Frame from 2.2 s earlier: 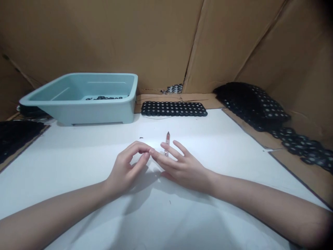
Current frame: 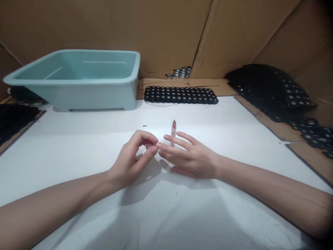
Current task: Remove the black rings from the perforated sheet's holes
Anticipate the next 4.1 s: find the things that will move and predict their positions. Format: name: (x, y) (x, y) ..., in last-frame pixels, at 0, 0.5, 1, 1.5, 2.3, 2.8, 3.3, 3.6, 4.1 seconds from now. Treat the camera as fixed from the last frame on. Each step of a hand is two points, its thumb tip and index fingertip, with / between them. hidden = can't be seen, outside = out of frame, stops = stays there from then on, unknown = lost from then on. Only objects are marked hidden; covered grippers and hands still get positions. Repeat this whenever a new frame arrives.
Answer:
left hand: (155, 148)/(157, 144) (158, 157)/(160, 155) (161, 164)/(162, 162) (160, 164)/(161, 162) (160, 165)/(161, 163) (158, 154)/(154, 155) (153, 141)/(152, 143) (155, 144)/(150, 146) (155, 145)/(149, 147)
right hand: (172, 168)/(162, 156) (179, 184)/(163, 164) (188, 202)/(164, 178) (192, 209)/(165, 181) (191, 214)/(168, 185) (178, 194)/(162, 168) (170, 179)/(159, 150) (170, 179)/(160, 151) (172, 182)/(158, 154)

